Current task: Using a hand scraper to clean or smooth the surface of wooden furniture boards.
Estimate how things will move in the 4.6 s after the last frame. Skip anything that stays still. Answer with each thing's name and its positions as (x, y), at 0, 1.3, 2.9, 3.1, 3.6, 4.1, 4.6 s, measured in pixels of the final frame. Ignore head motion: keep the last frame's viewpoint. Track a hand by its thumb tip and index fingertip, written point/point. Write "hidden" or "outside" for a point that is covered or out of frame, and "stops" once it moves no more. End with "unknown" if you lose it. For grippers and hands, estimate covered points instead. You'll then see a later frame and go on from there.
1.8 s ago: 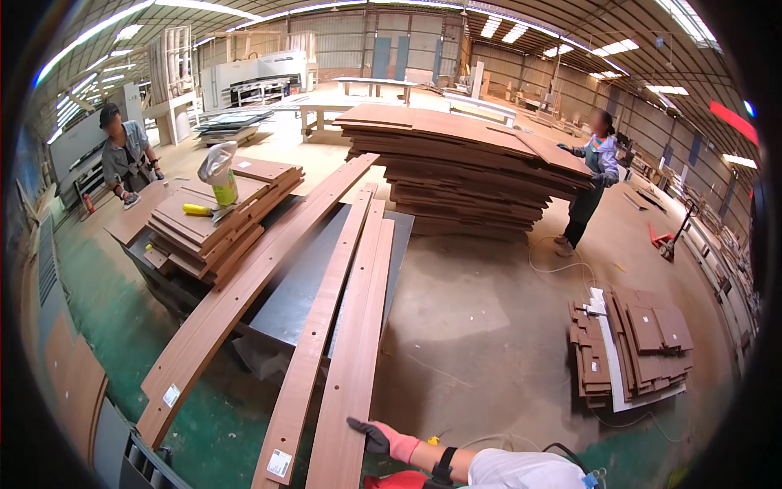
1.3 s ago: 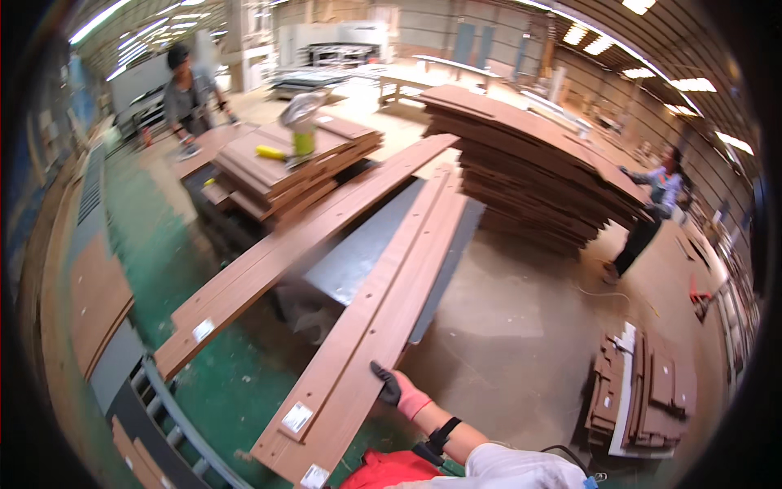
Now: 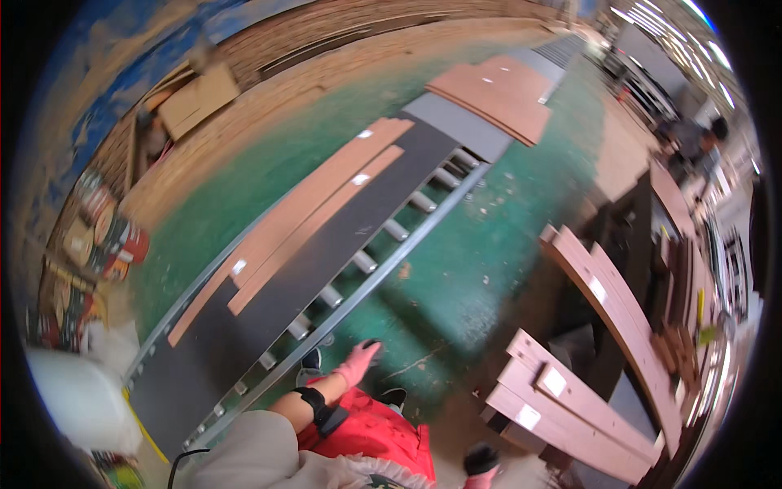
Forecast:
pair of long wooden strips: (315, 227) (298, 243) (417, 306) (518, 404) outside outside (584, 475)
left hand: (378, 344)/(380, 343) (286, 367)/(269, 344) (269, 362)/(278, 330) (302, 385)/(321, 357) (362, 427)/(367, 413) (376, 449)/(372, 440) (456, 422)/(456, 421)
right hand: (501, 452)/(487, 447) (311, 341)/(311, 341) (360, 360)/(331, 337) (436, 408)/(412, 379) (513, 474)/(521, 458) (529, 471)/(539, 457) (568, 467)/(566, 459)

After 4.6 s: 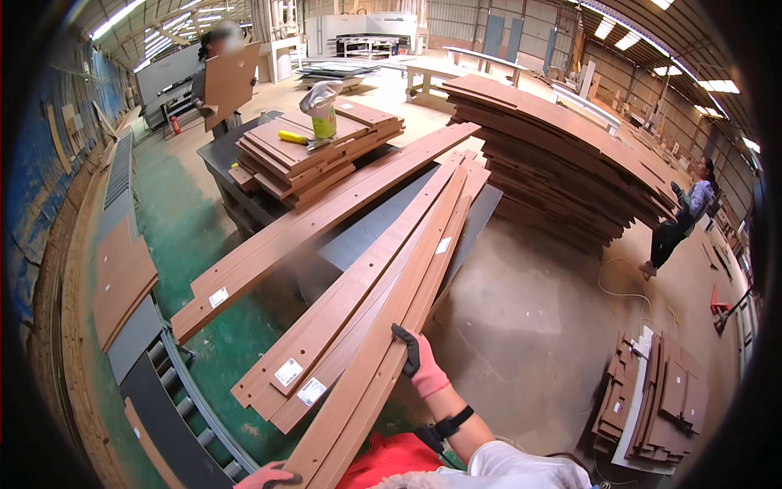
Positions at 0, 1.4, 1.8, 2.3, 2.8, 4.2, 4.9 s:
pair of long wooden strips: (385, 333) (388, 304) (383, 303) (377, 270) (375, 262) stops
pair of narrow wooden strips: (149, 443) (149, 443) (149, 443) (149, 443) (149, 443) outside outside
left hand: (285, 475)/(294, 470) outside/(284, 479) (300, 446)/(286, 428) (272, 390)/(243, 377) outside outside outside
right hand: (402, 325)/(393, 327) (418, 256)/(409, 263) (411, 240)/(408, 246) (405, 236)/(409, 233) (249, 323)/(240, 301) outside outside

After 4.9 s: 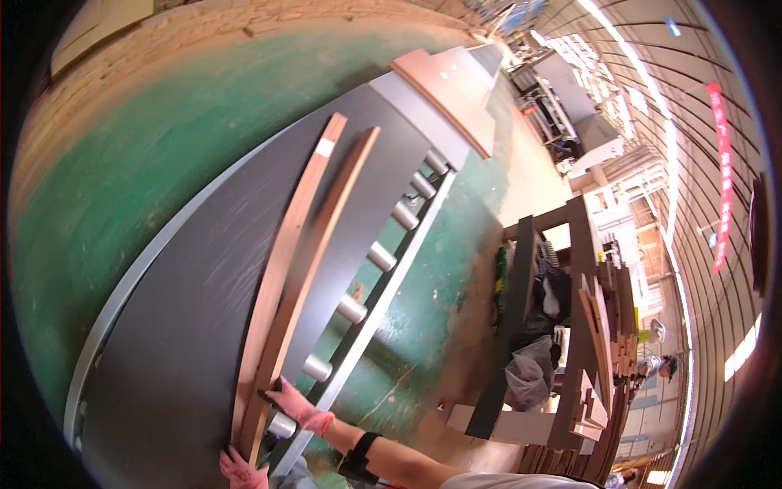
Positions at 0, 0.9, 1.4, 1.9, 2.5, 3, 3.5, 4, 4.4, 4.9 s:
pair of narrow wooden strips: (283, 293) (276, 303) (378, 354) (647, 444) outside (617, 455) (611, 433) (597, 432) stops
left hand: (254, 464)/(228, 449) (262, 483)/(235, 469) outside outside outside/(573, 484) (576, 457)/(579, 447) (585, 435)/(589, 421) (573, 436)/(587, 417) stops
right hand: (261, 390)/(265, 376) (277, 359)/(274, 363) (339, 465)/(294, 444) outside outside (598, 457)/(590, 454) (595, 437)/(585, 445) (587, 436)/(579, 443) (607, 413)/(603, 409) (593, 411)/(591, 406)

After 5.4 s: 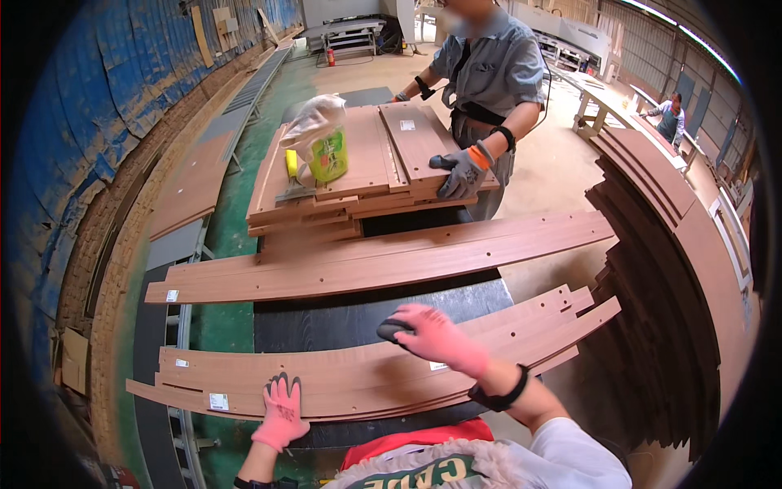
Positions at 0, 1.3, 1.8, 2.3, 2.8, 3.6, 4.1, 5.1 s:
yellow-handled hand scraper: (292, 169) (292, 169) (277, 157) (430, 352) (500, 385) (504, 388) (558, 367) (545, 309)
left hand: (306, 417)/(295, 382) (302, 233)/(284, 216) (281, 173)/(264, 170) (367, 376)/(368, 359) (397, 393)/(388, 350) (396, 407)/(396, 358) (410, 383)/(401, 351) (385, 383)/(366, 355)
right hand: (395, 345)/(394, 326) (416, 360)/(407, 340) (427, 359)/(418, 342) (390, 395)/(380, 358) (492, 407)/(510, 375) (496, 410)/(515, 388) (554, 392)/(568, 368) (544, 328)/(550, 299)

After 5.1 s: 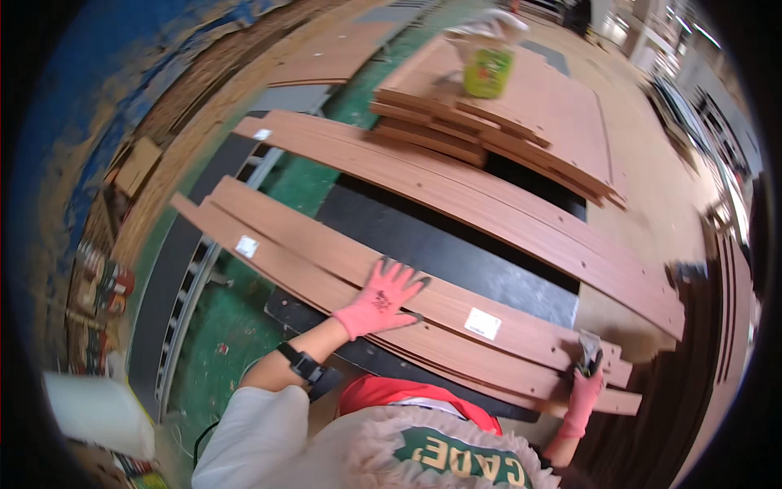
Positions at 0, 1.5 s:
pair of long wooden strips: (397, 281) (442, 301)
yellow-handled hand scraper: (589, 356) (577, 431)
right hand: (576, 372)/(600, 351) (557, 444)/(584, 431)

